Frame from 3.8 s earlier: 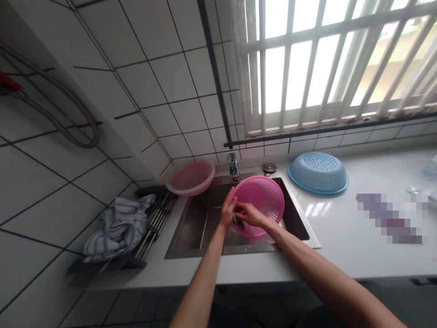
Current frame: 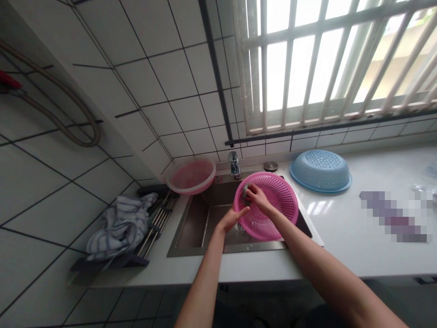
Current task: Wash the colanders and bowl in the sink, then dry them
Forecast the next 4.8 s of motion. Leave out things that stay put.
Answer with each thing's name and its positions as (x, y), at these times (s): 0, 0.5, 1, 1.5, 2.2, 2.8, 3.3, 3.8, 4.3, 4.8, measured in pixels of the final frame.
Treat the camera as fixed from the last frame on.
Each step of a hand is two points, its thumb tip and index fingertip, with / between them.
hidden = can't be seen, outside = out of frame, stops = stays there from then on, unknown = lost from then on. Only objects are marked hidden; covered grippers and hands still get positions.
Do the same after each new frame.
pink plastic colander: (266, 206) (260, 211) (262, 209) (262, 208) (262, 209) (262, 209) (252, 202) (255, 211) (251, 201) (248, 208)
green dishcloth: (245, 193) (239, 206) (239, 200) (242, 201) (240, 201) (247, 196) (252, 216) (256, 194) (240, 228) (269, 184)
left hand: (249, 207)/(247, 196) (240, 201)/(243, 194) (243, 202)/(242, 192) (251, 212)/(242, 191) (243, 201)/(244, 193) (247, 205)/(244, 191) (234, 196)/(233, 186) (241, 201)/(239, 191) (233, 194)/(232, 189) (241, 210)/(241, 190)
right hand: (244, 191)/(245, 191) (238, 199)/(239, 201) (239, 197)/(239, 199) (238, 200)/(240, 200) (240, 196)/(241, 197) (245, 195)/(244, 194) (248, 211)/(249, 210) (261, 199)/(258, 191) (241, 226)/(238, 224) (270, 180)/(267, 179)

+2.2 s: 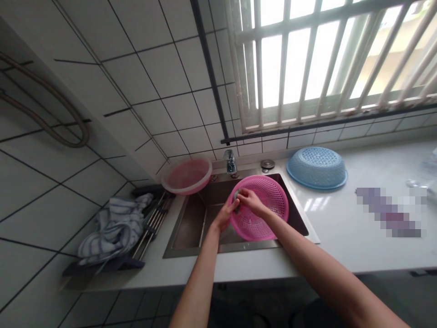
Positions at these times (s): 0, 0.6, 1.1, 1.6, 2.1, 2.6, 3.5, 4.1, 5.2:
pink plastic colander: (259, 208) (258, 208) (248, 201) (252, 210) (247, 200) (245, 207) (236, 219) (245, 210) (240, 211)
green dishcloth: (236, 200) (244, 195) (250, 215) (253, 193) (236, 227) (265, 182) (243, 211) (271, 186) (240, 195)
left hand: (239, 200)/(241, 192) (243, 204)/(240, 190) (230, 195)/(229, 185) (237, 200)/(235, 190) (229, 194)/(229, 188) (238, 209)/(237, 189) (242, 196)/(242, 197) (232, 197)/(234, 201) (228, 193)/(229, 202)
right hand: (236, 195)/(237, 196) (241, 193)/(240, 193) (245, 210)/(246, 209) (258, 197)/(255, 189) (238, 225)/(234, 223) (266, 178)/(264, 177) (245, 211)/(242, 211) (264, 180)/(261, 183) (243, 196)/(240, 188)

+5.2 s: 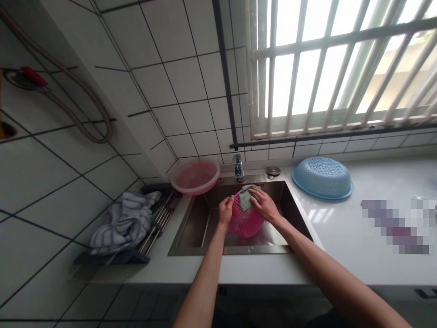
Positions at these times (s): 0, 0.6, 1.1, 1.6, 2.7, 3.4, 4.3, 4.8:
green dishcloth: (247, 198) (257, 192) (242, 200) (242, 196) (240, 202) (234, 198) (252, 200) (247, 201)
left hand: (235, 195)/(235, 204) (243, 200)/(242, 205) (239, 201)/(243, 197) unknown
right hand: (250, 199)/(246, 191) (261, 193)/(257, 188) (247, 211)/(236, 200) (244, 209)/(235, 203) (240, 218)/(228, 215) (242, 210)/(234, 205) (255, 198)/(248, 194) (252, 199)/(243, 194)

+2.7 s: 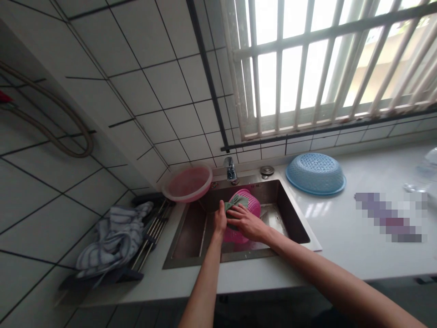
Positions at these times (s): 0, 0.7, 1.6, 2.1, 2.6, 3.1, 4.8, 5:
pink plastic colander: (241, 216) (243, 220) (245, 222) (242, 222) (243, 220) hidden (241, 225) (240, 224)
green dishcloth: (234, 207) (228, 203) (247, 203) (241, 206) (243, 200) (244, 197) (236, 204) (240, 206)
left hand: (223, 198)/(232, 209) (221, 203)/(225, 209) (233, 206)/(236, 212) (237, 209)/(240, 204) (229, 197)/(232, 208) unknown
right hand: (236, 223)/(223, 222) (237, 216)/(228, 211) (250, 201)/(243, 197) (246, 203)/(238, 199) (252, 200)/(243, 196) (250, 199)/(243, 192) (238, 215)/(231, 207) (242, 208)/(237, 200)

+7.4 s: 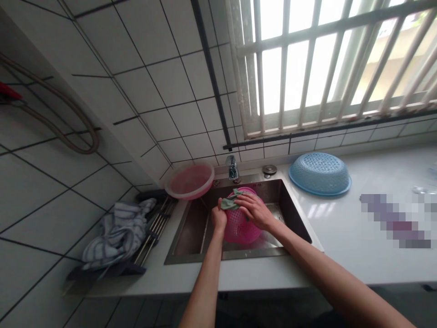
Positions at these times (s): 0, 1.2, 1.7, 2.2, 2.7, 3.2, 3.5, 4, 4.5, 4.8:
pink plastic colander: (243, 217) (241, 223) (243, 217) (242, 214) (245, 214) (244, 219) (245, 217) (247, 215) (252, 214) (247, 223)
green dishcloth: (229, 200) (240, 199) (247, 197) (238, 195) (236, 198) (238, 199) (240, 195) (238, 198) (258, 191) (248, 198)
left hand: (221, 197)/(227, 211) (236, 200)/(241, 203) (240, 210)/(243, 209) (223, 196)/(227, 212) (226, 197)/(230, 209) (226, 197)/(228, 210) (223, 197)/(226, 210) (228, 197)/(233, 208) (240, 203)/(245, 208) (246, 206)/(249, 202)
right hand: (239, 209)/(233, 203) (241, 208)/(236, 202) (250, 197)/(245, 194) (241, 209)/(234, 202) (237, 213)/(229, 208) (244, 206)/(235, 201) (247, 200)/(240, 195) (239, 208)/(232, 205) (259, 192)/(255, 189) (251, 201)/(246, 196)

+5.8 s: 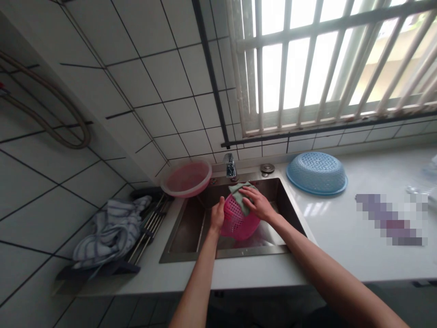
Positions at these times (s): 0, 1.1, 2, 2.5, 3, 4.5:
pink plastic colander: (240, 214) (242, 213) (235, 206) (242, 207) (244, 215) hidden
green dishcloth: (240, 196) (237, 198) (257, 195) (266, 200) (249, 187) (236, 216)
left hand: (225, 197)/(229, 208) (226, 197)/(229, 205) (207, 197)/(215, 206) (217, 199)/(222, 210) (224, 198)/(227, 212) unknown
right hand: (243, 201)/(237, 193) (235, 213)/(227, 207) (257, 190)/(252, 195) (262, 189)/(257, 193) (251, 194)/(246, 190) (250, 233)/(237, 223)

